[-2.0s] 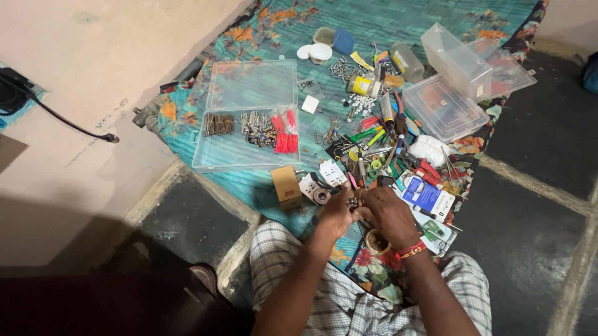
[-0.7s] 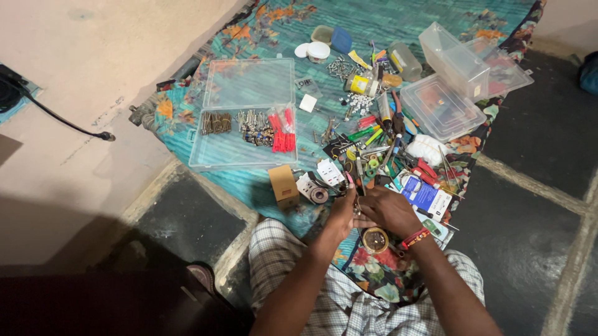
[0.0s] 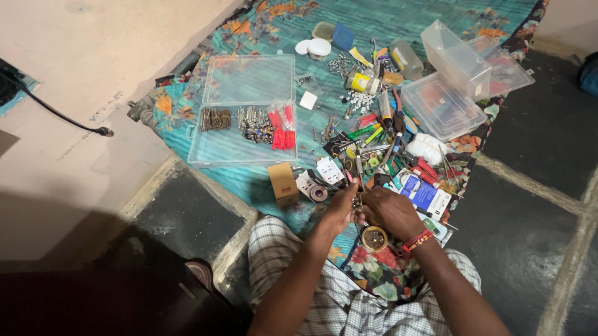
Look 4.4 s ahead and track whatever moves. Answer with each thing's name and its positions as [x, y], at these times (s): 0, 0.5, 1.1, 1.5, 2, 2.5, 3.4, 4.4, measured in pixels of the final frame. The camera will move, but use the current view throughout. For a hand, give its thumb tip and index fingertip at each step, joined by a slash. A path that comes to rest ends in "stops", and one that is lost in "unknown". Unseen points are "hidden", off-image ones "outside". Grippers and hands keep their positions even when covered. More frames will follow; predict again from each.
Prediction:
bunch of metal screws: [356, 203] [357, 205] [353, 207] [354, 207] [355, 208] [356, 206] [360, 197] [369, 199]
left hand: [355, 181]/[366, 196] [351, 182]/[361, 198] [349, 185]/[356, 191] [351, 186]/[359, 193] [352, 184]/[365, 195] [350, 184]/[359, 191] [346, 180]/[363, 185] [362, 183]/[371, 184]
right hand: [364, 210]/[364, 200] [363, 208]/[362, 199] [363, 211]/[355, 197] [357, 216]/[357, 204] [358, 212]/[358, 205] [365, 211]/[361, 199] [365, 208]/[369, 203] [375, 208]/[378, 196]

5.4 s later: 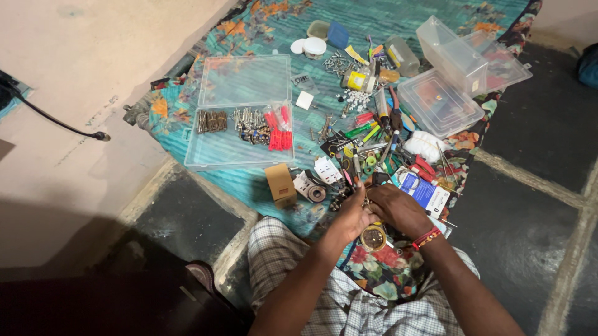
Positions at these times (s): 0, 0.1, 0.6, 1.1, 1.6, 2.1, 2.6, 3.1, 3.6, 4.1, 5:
bunch of metal screws: [365, 204] [366, 203] [366, 208] [368, 207] [371, 199] [371, 201] [368, 200] [381, 202] [382, 208] [378, 209] [374, 211]
left hand: [357, 185]/[373, 182] [355, 182]/[375, 186] [357, 187]/[374, 193] [358, 188]/[377, 198] [379, 196]/[382, 195] [388, 217]/[386, 195] [390, 206]/[383, 175] [405, 216]/[398, 183] [401, 219]/[397, 187] [398, 218]/[395, 189] [392, 214]/[390, 193]
right hand: [370, 212]/[368, 201] [369, 213]/[367, 195] [376, 216]/[369, 200] [374, 206]/[371, 195] [378, 199]/[376, 186] [381, 201]/[377, 188] [402, 196]/[399, 193] [404, 194]/[385, 201] [389, 200]/[383, 204] [382, 202]/[374, 202] [379, 210]/[372, 206]

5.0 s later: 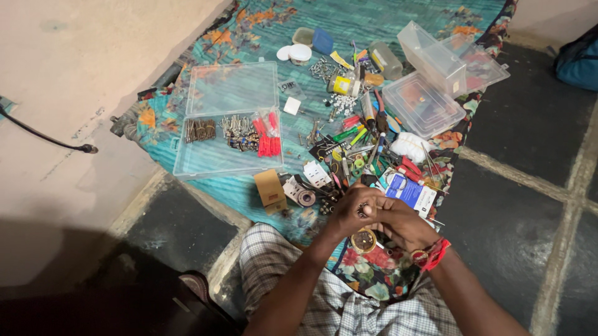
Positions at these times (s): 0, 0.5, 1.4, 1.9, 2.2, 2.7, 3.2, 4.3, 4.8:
bunch of metal screws: [363, 211] [362, 209] [329, 187] [337, 190] [346, 197] [346, 199] [349, 195] [358, 200] [360, 204]
left hand: [381, 214]/[378, 193] [378, 208]/[377, 193] [354, 193]/[337, 167] [355, 195]/[343, 167] [351, 201]/[353, 171] [358, 198]/[354, 168] [359, 197]/[356, 166] [377, 207]/[362, 168] [366, 209]/[364, 169]
right hand: [368, 210]/[361, 206] [363, 211]/[360, 208] [343, 225]/[342, 224] [362, 201]/[357, 199] [350, 202]/[351, 191] [348, 204]/[349, 197] [352, 197]/[353, 192] [356, 211]/[363, 189] [363, 216]/[361, 189]

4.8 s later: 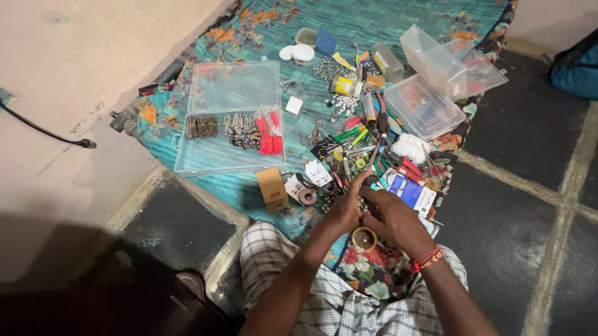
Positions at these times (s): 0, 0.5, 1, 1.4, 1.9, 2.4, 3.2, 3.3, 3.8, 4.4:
left hand: [367, 211]/[365, 171] [374, 220]/[366, 169] [377, 219]/[364, 170] [381, 222]/[369, 172] [383, 223]/[370, 175] [382, 221]/[370, 173] [383, 221]/[370, 176] [384, 220]/[371, 175] [387, 226]/[371, 172] [392, 231]/[386, 184]
right hand: [365, 218]/[363, 191] [366, 219]/[362, 195] [365, 219]/[364, 200] [367, 220]/[362, 205] [363, 222]/[366, 206] [365, 217]/[363, 204] [367, 220]/[366, 204] [368, 220]/[367, 203] [369, 219]/[366, 202] [386, 210]/[371, 204]

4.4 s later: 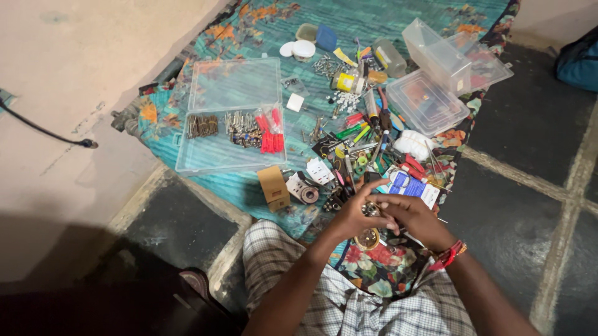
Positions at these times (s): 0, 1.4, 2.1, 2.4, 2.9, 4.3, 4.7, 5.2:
bunch of metal screws: [370, 210] [359, 203] [359, 208] [359, 211] [358, 216] [365, 213] [365, 213] [361, 216]
left hand: [392, 226]/[386, 180] [372, 205]/[371, 204] [362, 187]/[361, 202] [363, 191]/[364, 204] [372, 208]/[374, 191] [377, 225]/[379, 197] [381, 223]/[384, 200] [363, 188]/[379, 199]
right hand: [386, 206]/[371, 200] [379, 218]/[373, 223] [365, 215]/[368, 198] [366, 212]/[367, 195] [362, 215]/[359, 200] [364, 224]/[362, 208] [362, 227]/[363, 208] [364, 218]/[362, 207]

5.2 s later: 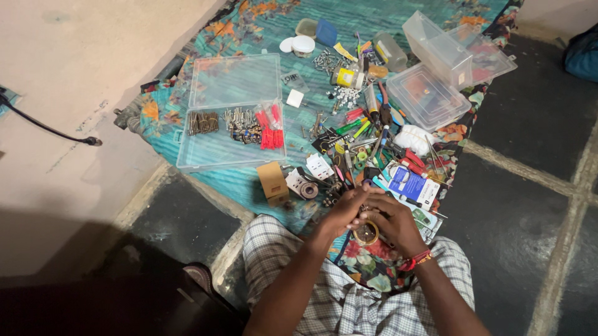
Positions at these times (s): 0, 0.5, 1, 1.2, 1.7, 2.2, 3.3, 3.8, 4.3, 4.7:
left hand: [366, 183]/[382, 194] [370, 187]/[380, 199] [378, 198]/[384, 190] [379, 206]/[376, 177] [381, 223]/[377, 183] [383, 220]/[376, 190] [357, 183]/[371, 190] [377, 198]/[382, 186] [374, 188]/[382, 179] [359, 182]/[368, 194]
right hand: [367, 214]/[365, 203] [371, 210]/[364, 201] [370, 210]/[368, 204] [366, 218]/[367, 196] [367, 225]/[362, 202] [369, 224]/[364, 202] [360, 220]/[366, 206] [363, 216]/[368, 191] [366, 215]/[373, 188] [378, 206]/[378, 202]

